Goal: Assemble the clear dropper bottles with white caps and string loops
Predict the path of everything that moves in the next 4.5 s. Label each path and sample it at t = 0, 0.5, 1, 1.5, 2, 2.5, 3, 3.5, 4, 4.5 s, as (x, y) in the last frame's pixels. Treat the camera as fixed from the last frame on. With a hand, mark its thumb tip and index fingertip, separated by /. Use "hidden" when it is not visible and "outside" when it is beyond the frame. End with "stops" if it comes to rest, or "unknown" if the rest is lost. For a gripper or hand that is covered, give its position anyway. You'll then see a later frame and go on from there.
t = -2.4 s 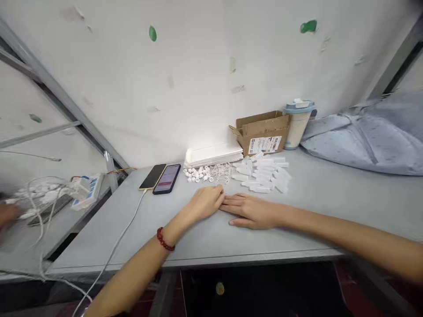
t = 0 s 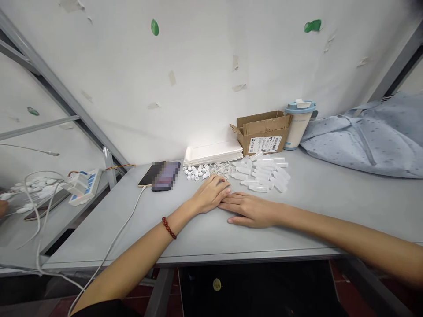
clear dropper bottle: hidden (241, 177) (240, 177) (238, 177) (231, 183) (230, 185) (233, 190) (233, 188) (234, 187) (231, 197)
small dropper tip with loop: hidden hidden (217, 176) (215, 176) (216, 177) (223, 181) (234, 182) (232, 183) (233, 182) (231, 189)
left hand: (228, 189)/(231, 186) (220, 182)/(223, 177) (216, 178)/(220, 178) (215, 177)/(217, 175) (217, 177)/(219, 174) (224, 183)/(227, 181) (230, 191)/(238, 191) (229, 191)/(239, 187) (230, 193)/(238, 187) (232, 201)/(237, 191)
right hand: (230, 223)/(214, 207) (230, 220)/(219, 208) (238, 189)/(237, 181) (238, 190)/(231, 181) (238, 194)/(228, 186) (238, 196)/(228, 192) (234, 196)/(232, 187) (234, 191)/(230, 190) (235, 190)/(230, 186) (233, 192)/(229, 192)

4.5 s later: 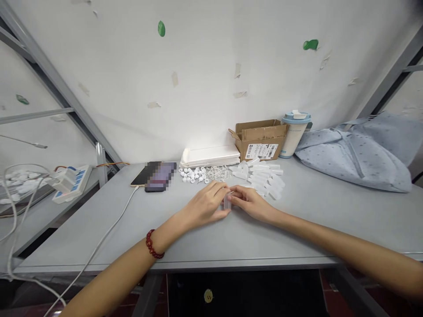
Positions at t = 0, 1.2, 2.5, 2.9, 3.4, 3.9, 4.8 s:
clear dropper bottle: (227, 202) (194, 196) stops
left hand: (228, 206)/(233, 196) (197, 204)/(199, 192) (206, 197)/(202, 189) (219, 186)/(218, 184) (216, 182)/(219, 177) (209, 179)/(215, 171) (210, 178)/(215, 172)
right hand: (229, 197)/(225, 197) (230, 210)/(223, 207) (230, 210)/(223, 208) (229, 209)/(223, 208) (229, 209)/(222, 208) (229, 210)/(222, 208) (241, 189)/(241, 190)

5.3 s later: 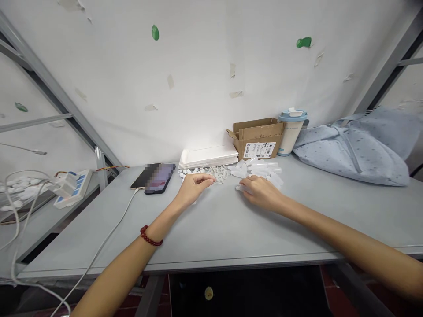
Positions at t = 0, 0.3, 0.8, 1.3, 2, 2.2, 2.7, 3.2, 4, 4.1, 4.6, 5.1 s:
clear dropper bottle: (240, 187) (238, 179) (232, 181) (230, 191) (232, 191) (232, 190) (229, 196) (205, 192) (201, 198) (200, 198) (197, 196) hidden
small dropper tip with loop: (215, 180) (218, 183) (221, 188) (225, 188) (228, 181) (230, 177) (229, 186) hidden hidden hidden hidden hidden
left hand: (215, 180)/(216, 181) (216, 182)/(219, 182) (219, 185)/(223, 186) (225, 191)/(228, 189) (227, 195)/(229, 184) (233, 205)/(235, 184) (232, 205)/(234, 188) (207, 200)/(209, 186) (202, 206)/(204, 192) (201, 205)/(204, 192) (200, 202)/(203, 191) (212, 194)/(208, 185)
right hand: (246, 189)/(242, 188) (240, 187)/(235, 178) (236, 190)/(230, 178) (233, 197)/(228, 189) (234, 189)/(228, 184) (235, 188)/(228, 185) (233, 192)/(222, 189) (230, 206)/(219, 194) (229, 202)/(224, 200) stops

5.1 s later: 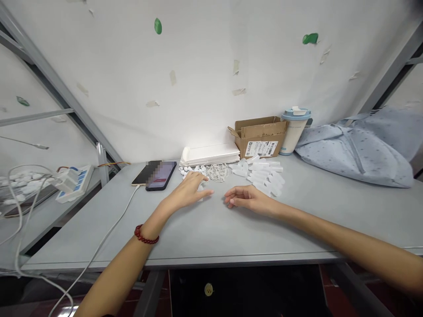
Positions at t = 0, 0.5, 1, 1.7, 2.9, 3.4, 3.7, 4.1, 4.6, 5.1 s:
clear dropper bottle: hidden hidden (257, 187) (241, 192) (234, 195) (236, 192) (234, 194) (237, 191) stops
small dropper tip with loop: hidden hidden hidden (217, 181) (229, 189) (232, 189) (231, 186) (233, 182) stops
left hand: (212, 192)/(209, 183) (209, 184)/(216, 183) (208, 183)/(213, 185) (217, 184)/(217, 183) (227, 191)/(231, 189) (226, 194)/(235, 192) (230, 198)/(234, 186) (229, 197)/(236, 188) (229, 197)/(235, 186) (229, 197)/(237, 190)
right hand: (229, 202)/(224, 199) (248, 188)/(243, 188) (260, 195)/(252, 188) (248, 198)/(241, 194) (236, 199)/(230, 191) (236, 190)/(236, 184) (235, 194)/(234, 188) (237, 188)/(235, 182) stops

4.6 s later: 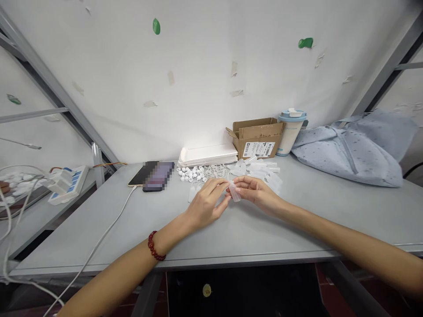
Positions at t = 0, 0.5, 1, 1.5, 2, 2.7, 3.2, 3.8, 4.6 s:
clear dropper bottle: (235, 192) (235, 192) (234, 192) (221, 192) (205, 193) (208, 195) stops
clear dropper bottle: hidden hidden hidden hidden hidden hidden hidden (233, 177) (242, 179)
small dropper tip with loop: (231, 182) (232, 182) (230, 180) (221, 183) hidden hidden hidden hidden hidden
left hand: (228, 197)/(233, 186) (227, 198)/(236, 190) (235, 205)/(235, 184) (219, 199)/(227, 184) (206, 200)/(208, 187) (209, 202)/(209, 187) (230, 195)/(226, 185) (232, 194)/(224, 183) (211, 171)/(215, 166)
right hand: (235, 190)/(232, 184) (237, 188)/(232, 182) (235, 189)/(230, 185) (231, 204)/(220, 187) (229, 207)/(222, 198) (229, 207)/(222, 200) (241, 180)/(236, 173) (238, 185)/(233, 184) (240, 181)/(236, 179)

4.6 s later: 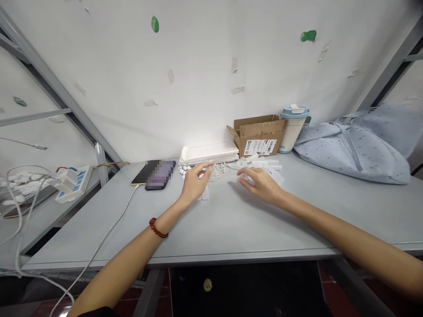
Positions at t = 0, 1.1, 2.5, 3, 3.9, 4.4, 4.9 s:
clear dropper bottle: (206, 193) (206, 193) (206, 193) (206, 193) (206, 193) (222, 201) (214, 192)
clear dropper bottle: (243, 177) (236, 178) (239, 177) (242, 179) (239, 190) (233, 199) (240, 183)
small dropper tip with loop: hidden hidden hidden (206, 181) (206, 181) (213, 204) (213, 183)
small dropper tip with loop: (213, 166) (218, 178) (218, 179) (219, 171) (213, 177) (215, 181) (211, 177)
left hand: (212, 169)/(215, 164) (221, 177)/(218, 175) (217, 180)/(216, 177) (215, 172)/(215, 175) (211, 178)/(212, 184) (214, 183)/(216, 187) (209, 179)/(212, 182)
right hand: (240, 179)/(237, 176) (237, 182)/(241, 182) (237, 183)/(234, 174) (239, 182)/(235, 173) (236, 190)/(230, 185) (231, 205)/(223, 201) (238, 185)/(233, 180)

